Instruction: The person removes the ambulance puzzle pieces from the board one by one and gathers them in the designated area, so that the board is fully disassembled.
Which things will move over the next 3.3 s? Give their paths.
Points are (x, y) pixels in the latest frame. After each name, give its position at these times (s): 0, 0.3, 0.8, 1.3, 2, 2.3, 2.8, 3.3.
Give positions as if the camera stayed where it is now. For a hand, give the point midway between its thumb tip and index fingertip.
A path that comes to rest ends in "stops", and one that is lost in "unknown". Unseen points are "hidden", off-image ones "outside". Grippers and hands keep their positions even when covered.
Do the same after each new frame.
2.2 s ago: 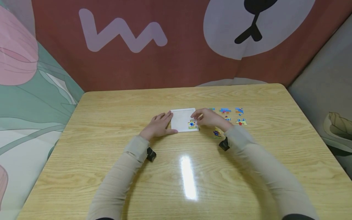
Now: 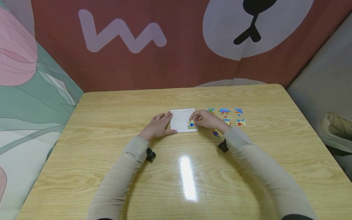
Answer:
yellow puzzle piece with blue wheel: (192, 125) (195, 123) (209, 121) (223, 123) (239, 129) (243, 131) (245, 133) (246, 134)
right hand: (193, 123) (197, 119) (211, 116) (226, 119) (241, 125) (246, 127) (248, 129) (248, 130)

